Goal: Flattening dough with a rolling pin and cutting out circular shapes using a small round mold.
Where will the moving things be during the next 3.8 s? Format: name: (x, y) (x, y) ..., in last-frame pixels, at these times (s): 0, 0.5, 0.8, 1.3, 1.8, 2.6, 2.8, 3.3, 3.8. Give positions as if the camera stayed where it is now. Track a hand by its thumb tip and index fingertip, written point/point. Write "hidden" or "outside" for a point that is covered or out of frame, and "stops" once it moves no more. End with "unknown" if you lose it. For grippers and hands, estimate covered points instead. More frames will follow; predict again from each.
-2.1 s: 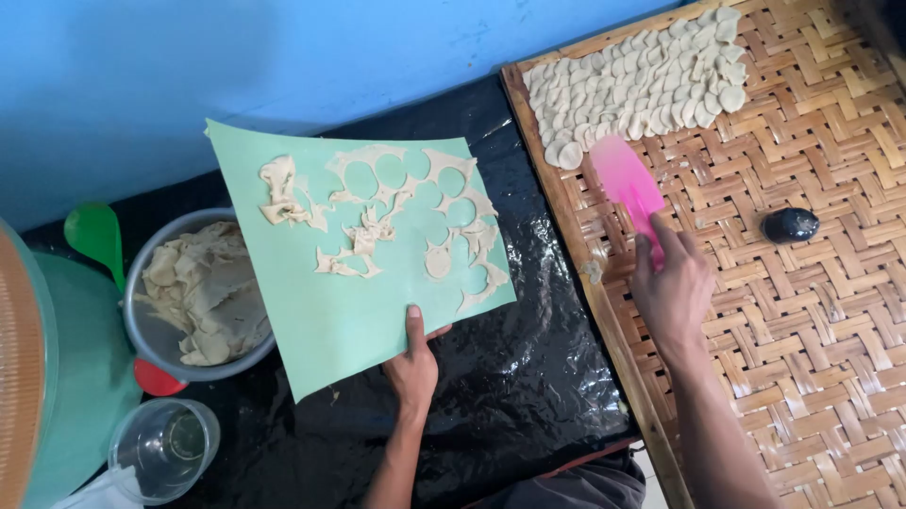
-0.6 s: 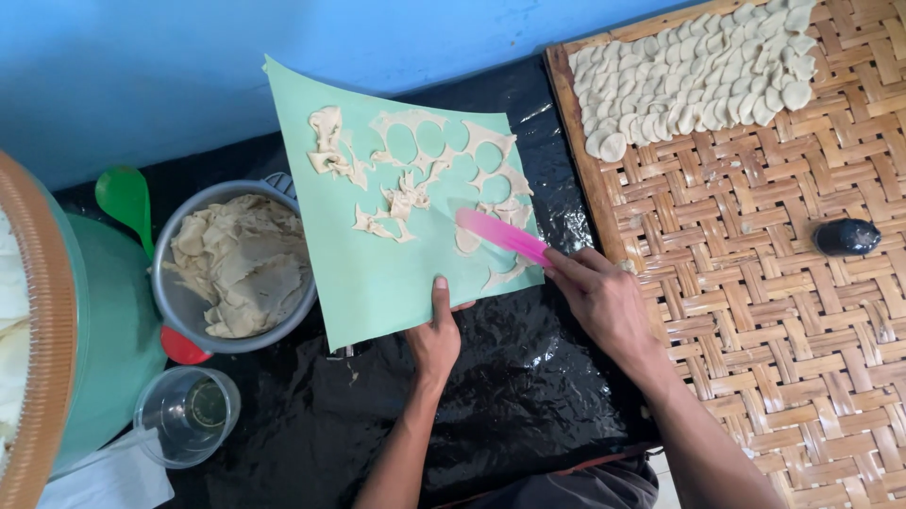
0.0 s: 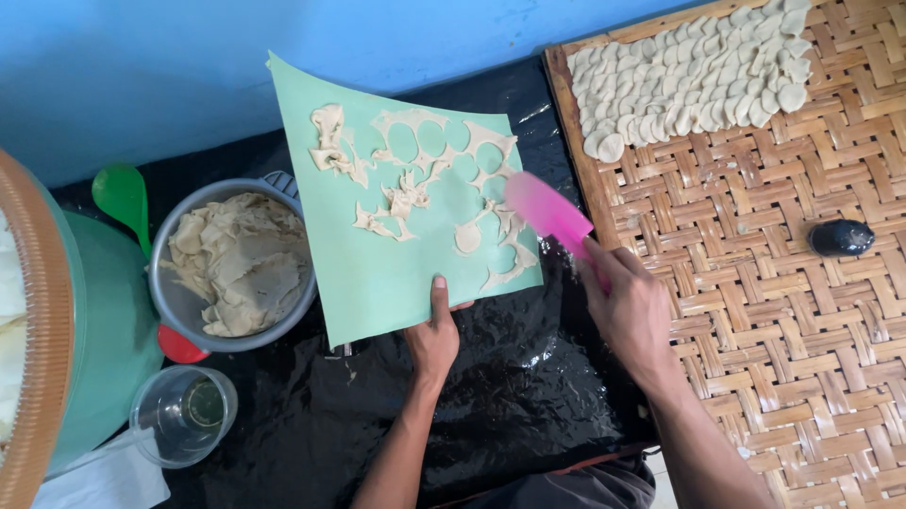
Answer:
green plastic sheet: (408, 212) (404, 216) (405, 214) (408, 215) (403, 217) (402, 224) (402, 224) (412, 226) (434, 248)
pink spatula: (561, 226) (542, 232) (564, 235) (531, 262) (526, 260) (660, 201) (668, 202) (632, 213) (635, 235)
leftover dough scraps: (415, 189) (413, 192) (414, 192) (415, 194) (411, 194) (413, 202) (412, 203) (420, 207) (457, 229)
small round dough cutout: (467, 238) (466, 240) (469, 239) (468, 244) (466, 241) (623, 153) (619, 159) stops
left hand: (441, 282)/(438, 267) (439, 283)/(435, 267) (440, 284)/(439, 268) (440, 286)/(440, 271) (439, 286)/(440, 273) (440, 292)/(425, 275) (439, 293)/(429, 279) (440, 299)/(426, 281) (416, 304)/(410, 286)
right hand: (581, 263)/(587, 240) (569, 270)/(571, 248) (586, 279)/(593, 256) (554, 296)/(559, 275) (559, 300)/(551, 284) (669, 241)/(681, 227) (675, 242)/(687, 227) (646, 261)/(656, 241) (645, 282)/(656, 259)

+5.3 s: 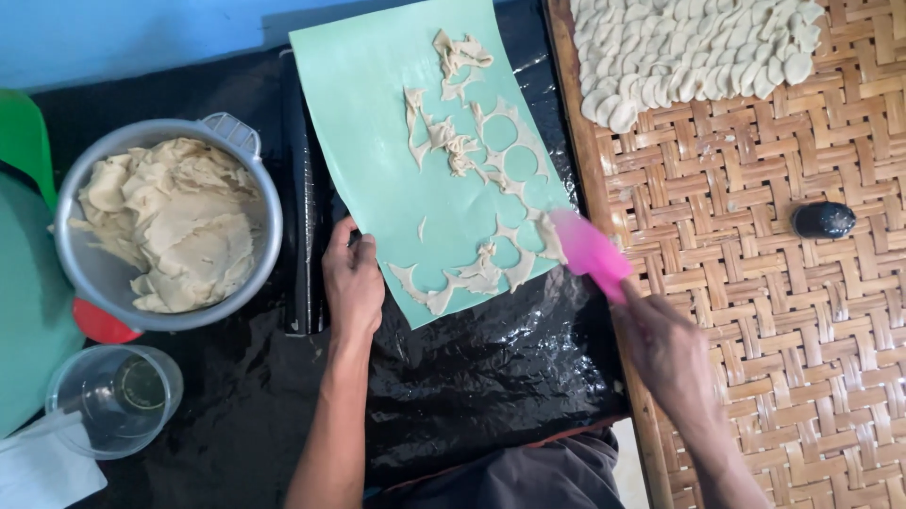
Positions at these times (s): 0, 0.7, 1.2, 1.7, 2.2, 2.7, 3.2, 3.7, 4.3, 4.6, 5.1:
green plastic sheet: (436, 153) (462, 166) (466, 170) (454, 170) (467, 169) (466, 173) (458, 173) (465, 187) (462, 185) (458, 196) (458, 196)
pink spatula: (600, 262) (505, 259) (606, 284) (562, 275) (479, 262) (565, 259) (505, 233) (564, 293) (546, 225) (589, 305) (554, 185)
leftover dough scraps: (470, 170) (475, 190) (466, 195) (466, 195) (467, 200) (491, 184) (473, 165) (487, 188) (483, 189) stops
left hand: (368, 236)/(373, 217) (387, 230)/(393, 208) (415, 326)/(395, 308) (410, 330)/(414, 317) (415, 325)/(424, 320) (416, 326)/(426, 324) (412, 327)/(419, 324) (399, 324)/(399, 303) (393, 325)/(391, 301) (382, 327)/(381, 303) (386, 325)/(379, 298)
right hand: (620, 310)/(623, 280) (564, 306)/(537, 270) (660, 326)/(654, 286) (611, 301)/(605, 270) (520, 298)/(506, 268) (621, 301)/(614, 273) (556, 275)/(542, 242) (615, 347)/(604, 319) (591, 303)/(576, 259) (646, 369)/(635, 324) (590, 245)/(583, 210)

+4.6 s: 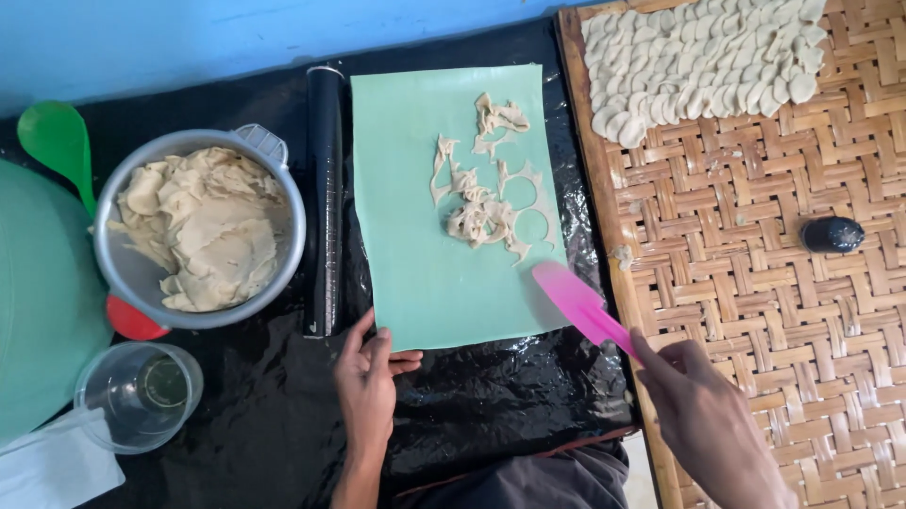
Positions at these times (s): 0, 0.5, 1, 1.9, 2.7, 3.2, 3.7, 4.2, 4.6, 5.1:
green plastic sheet: (462, 205) (462, 205) (459, 208) (456, 215) (457, 234) (459, 232) (464, 236) (471, 242) (471, 249) (477, 259)
pink spatula: (587, 311) (556, 196) (580, 238) (525, 247) (510, 226) (536, 215) (490, 219) (555, 244) (517, 322) (632, 227)
leftover dough scraps: (484, 208) (485, 204) (481, 208) (466, 207) (460, 221) (457, 234) (462, 243) (472, 252) (448, 286) (457, 287)
left hand: (385, 331)/(385, 308) (389, 329)/(383, 303) (385, 332)/(380, 305) (381, 337)/(372, 309) (367, 345)/(362, 314) (372, 344)/(367, 315) (375, 346)/(370, 317) (383, 354)/(376, 324) (404, 374)/(388, 344) (360, 258)/(300, 220)
right hand: (643, 373)/(632, 329) (589, 253)/(582, 220) (629, 308)/(634, 262) (572, 321)/(566, 274) (559, 271)/(546, 236) (596, 262)/(581, 225) (557, 227)/(529, 207) (615, 301)/(607, 270) (576, 375)/(565, 331) (645, 298)/(657, 257)

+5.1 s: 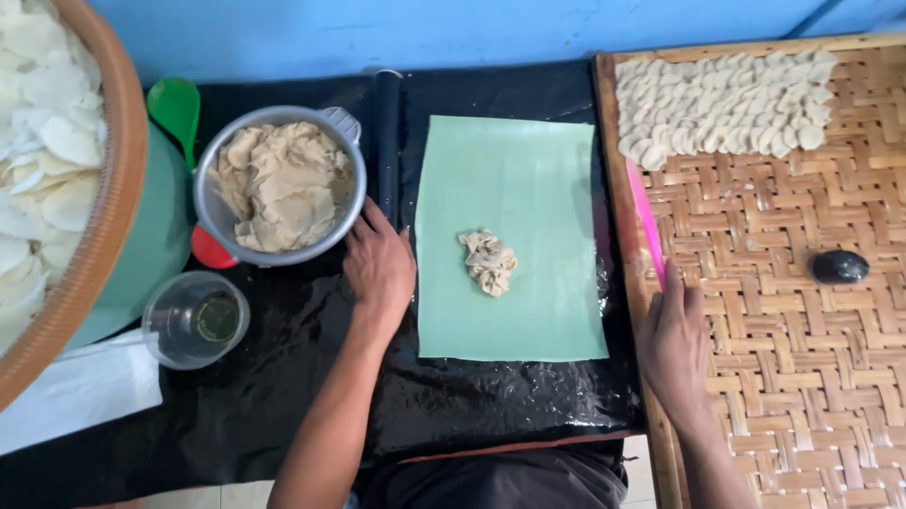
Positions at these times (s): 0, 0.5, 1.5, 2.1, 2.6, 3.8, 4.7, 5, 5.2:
pink spatula: (648, 226) (640, 202) stops
black rolling pin: (386, 184) (477, 263) (493, 264) (493, 223) (502, 256) (495, 220) (489, 274) (490, 260) (490, 237)
left hand: (404, 231)/(360, 189) (405, 299)/(425, 248) (472, 277)/(444, 224) (452, 244)/(458, 203) (428, 290)/(461, 242) (466, 150)/(438, 109) (460, 297)/(452, 258) (468, 261)/(445, 216) (467, 206)/(441, 161)
right hand: (657, 299)/(671, 262) (629, 273)/(651, 231) (532, 267)/(554, 216) (542, 244)/(545, 192) (565, 288)/(552, 244) (542, 150)/(557, 113) (532, 287)/(540, 251) (532, 250)/(539, 208) (527, 193)/(538, 151)

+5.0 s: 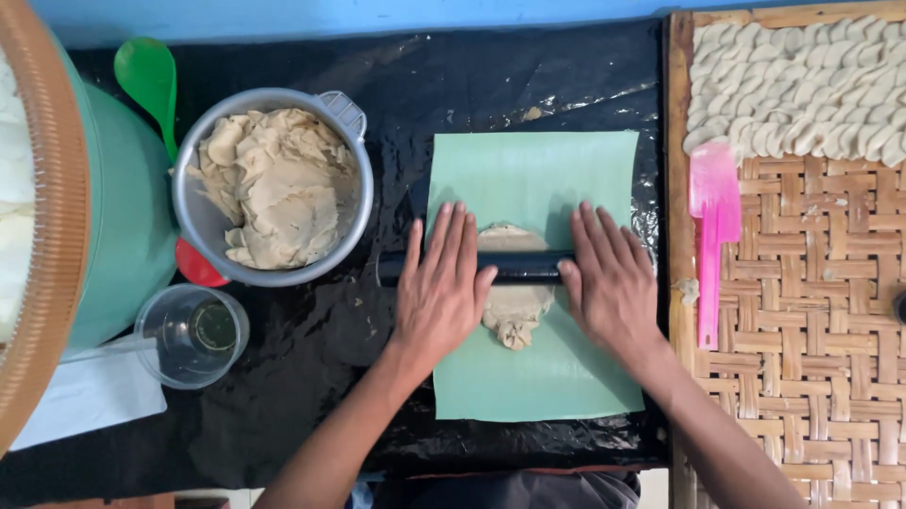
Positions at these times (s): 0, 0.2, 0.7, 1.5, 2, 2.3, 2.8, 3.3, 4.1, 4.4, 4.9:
green plastic sheet: (534, 276) (534, 276) (534, 276) (534, 282) (536, 241) (536, 195) stops
black rolling pin: (517, 267) (519, 238) (517, 236) (520, 170) (516, 184) (515, 246) (523, 227) (526, 212) (525, 217) (530, 166) (531, 245)
leftover dough scraps: (514, 290) (514, 290) (514, 290) (514, 267) (517, 233) (517, 191) stops
left hand: (492, 269)/(468, 216) (494, 204)/(467, 148) (489, 248)/(472, 205) (500, 118)/(459, 53) (486, 211)/(484, 164) (486, 269)/(485, 226) (501, 215)/(485, 162) (488, 186)/(468, 130) (498, 180)/(479, 127) (496, 81)/(466, 30) (499, 251)/(470, 198)
right hand: (567, 261)/(579, 212) (566, 193)/(584, 140) (578, 188)/(593, 149) (552, 121)/(561, 95) (561, 115)/(564, 98) (567, 180)/(570, 146) (582, 174)/(592, 126) (588, 156)/(606, 111) (588, 170)/(612, 136) (600, 69)/(615, 41) (587, 248)/(626, 197)

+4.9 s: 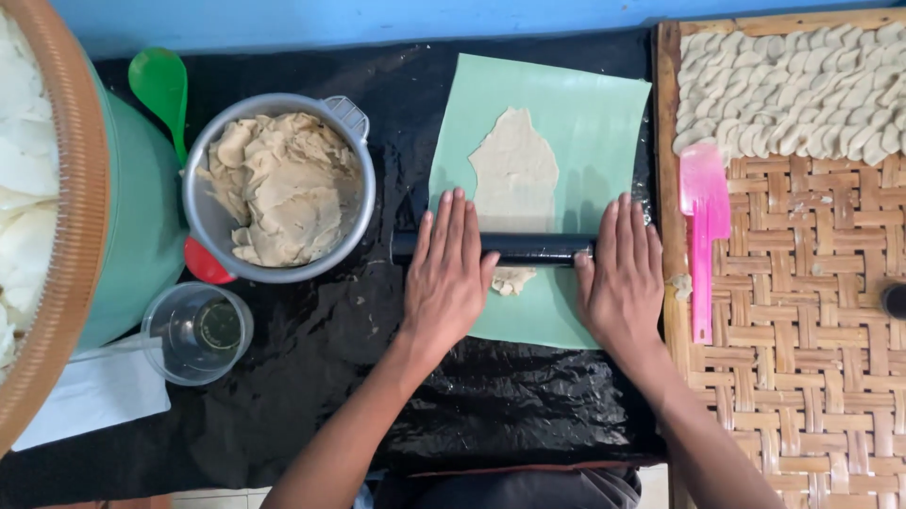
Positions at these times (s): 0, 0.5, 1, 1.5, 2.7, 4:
black rolling pin: (527, 249) (526, 197) (521, 252) (521, 241) (524, 298) (527, 277)
left hand: (496, 255)/(467, 205) (498, 145)/(462, 86) (481, 267)/(467, 215) (469, 271)/(470, 227) (478, 318)/(476, 275) (487, 296)/(466, 240)
right hand: (582, 251)/(617, 202) (579, 144)/(617, 97) (573, 276)/(607, 226) (562, 336)/(546, 309) (557, 319)/(582, 266) (572, 287)/(603, 237)

